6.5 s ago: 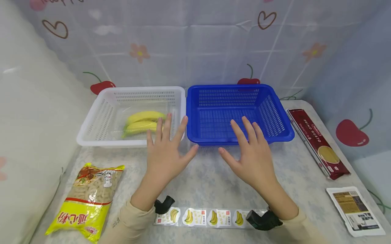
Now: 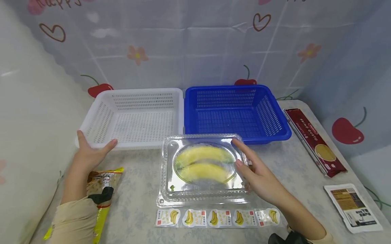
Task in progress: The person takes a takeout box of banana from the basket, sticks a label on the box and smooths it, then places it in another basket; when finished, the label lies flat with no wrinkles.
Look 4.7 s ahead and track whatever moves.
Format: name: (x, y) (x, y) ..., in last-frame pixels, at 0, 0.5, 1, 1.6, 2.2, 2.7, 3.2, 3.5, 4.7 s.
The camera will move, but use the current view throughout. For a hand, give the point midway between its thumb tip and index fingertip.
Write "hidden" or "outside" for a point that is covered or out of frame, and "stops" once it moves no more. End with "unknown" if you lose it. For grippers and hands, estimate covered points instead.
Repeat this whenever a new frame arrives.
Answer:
clear plastic box of bananas: (204, 169) (214, 175) (225, 178) (231, 177) (236, 176) (241, 173) stops
left hand: (98, 136) (101, 133) (152, 143) (202, 179) (212, 178) (217, 176) (216, 175) (200, 175) (165, 214)
right hand: (236, 151) (247, 157) (257, 163) (261, 164) (265, 161) (269, 158) (274, 157) (270, 158) (169, 207)

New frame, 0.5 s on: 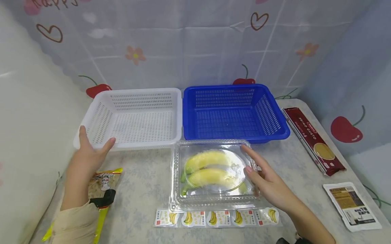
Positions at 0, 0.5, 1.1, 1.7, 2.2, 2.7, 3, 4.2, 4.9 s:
clear plastic box of bananas: (213, 174) (224, 177) (229, 177) (235, 175) (240, 172) stops
banana label sticker: (167, 218) (167, 218) (167, 218) (167, 218) (167, 218) (167, 218) (167, 218) (167, 214) (168, 209)
left hand: (99, 133) (150, 143) (200, 179) (210, 178) (215, 176) (215, 175) (199, 175) (164, 214) (163, 207)
right hand: (245, 157) (255, 162) (259, 164) (264, 161) (267, 157) (273, 156) (269, 158) (168, 207) (169, 207)

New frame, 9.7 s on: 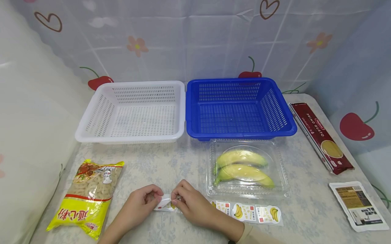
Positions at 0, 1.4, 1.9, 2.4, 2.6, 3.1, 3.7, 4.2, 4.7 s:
banana label sticker: (167, 202) (170, 195) (188, 182) (225, 165) (236, 163) (247, 160) stops
left hand: (164, 198) (167, 189) (181, 180) (217, 163) (227, 160) (239, 156) (239, 156) (240, 155) (240, 158)
right hand: (174, 202) (172, 196) (194, 181) (230, 163) (241, 159) (255, 156) (255, 157) (257, 158) (257, 162)

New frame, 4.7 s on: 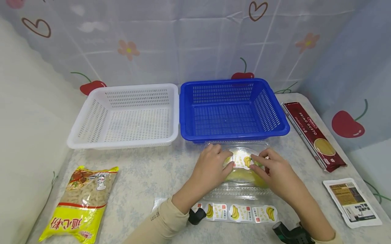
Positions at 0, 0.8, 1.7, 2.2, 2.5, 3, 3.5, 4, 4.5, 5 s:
clear plastic box of bananas: (241, 169) (241, 169) (241, 169) (241, 168) (241, 169) (239, 174) (234, 182) (226, 159) (227, 110) (229, 105)
banana label sticker: (242, 160) (242, 160) (243, 160) (242, 160) (242, 161) (240, 166) (236, 174) (226, 148) (225, 101) (228, 95)
left hand: (235, 159) (235, 161) (219, 163) (221, 163) (221, 165) (216, 170) (207, 177) (192, 152) (199, 106) (209, 97)
right hand: (252, 163) (251, 163) (280, 117) (276, 115) stops

